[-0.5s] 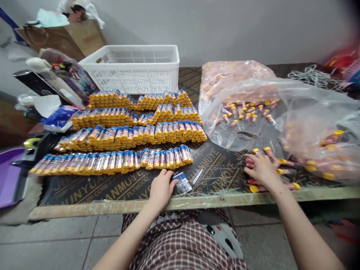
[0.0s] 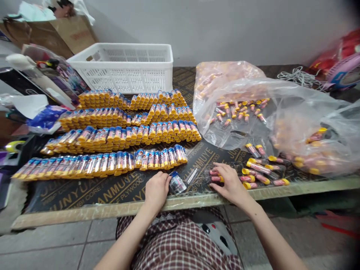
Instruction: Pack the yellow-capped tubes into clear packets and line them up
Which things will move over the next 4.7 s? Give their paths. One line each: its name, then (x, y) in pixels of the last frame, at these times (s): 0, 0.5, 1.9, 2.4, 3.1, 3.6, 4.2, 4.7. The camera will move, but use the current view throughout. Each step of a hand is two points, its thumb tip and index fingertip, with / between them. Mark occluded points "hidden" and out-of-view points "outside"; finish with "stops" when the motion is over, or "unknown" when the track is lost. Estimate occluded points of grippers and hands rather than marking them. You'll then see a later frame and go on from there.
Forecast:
yellow-capped clear tube: (216, 179) (215, 177) (188, 194) (190, 195) hidden hidden hidden hidden
yellow-capped clear tube: (215, 173) (204, 148) (204, 148) (204, 148) (204, 148) (205, 159) (207, 179) (196, 180)
clear packet with blue top: hidden (174, 179) (185, 181) (186, 183) hidden hidden hidden hidden
left hand: (170, 177)/(169, 182) (173, 179)/(169, 181) (189, 187)/(190, 187) (191, 189)/(191, 190) (163, 153)/(156, 150) (171, 177)/(169, 180) (171, 179)/(169, 183) (172, 170)/(169, 172)
right hand: (213, 181)/(212, 172) (212, 181)/(216, 175) (195, 201)/(191, 174) (197, 205)/(191, 175) (201, 158)/(202, 143) (207, 155)/(202, 148) (208, 181)/(205, 177) (205, 192)/(201, 181)

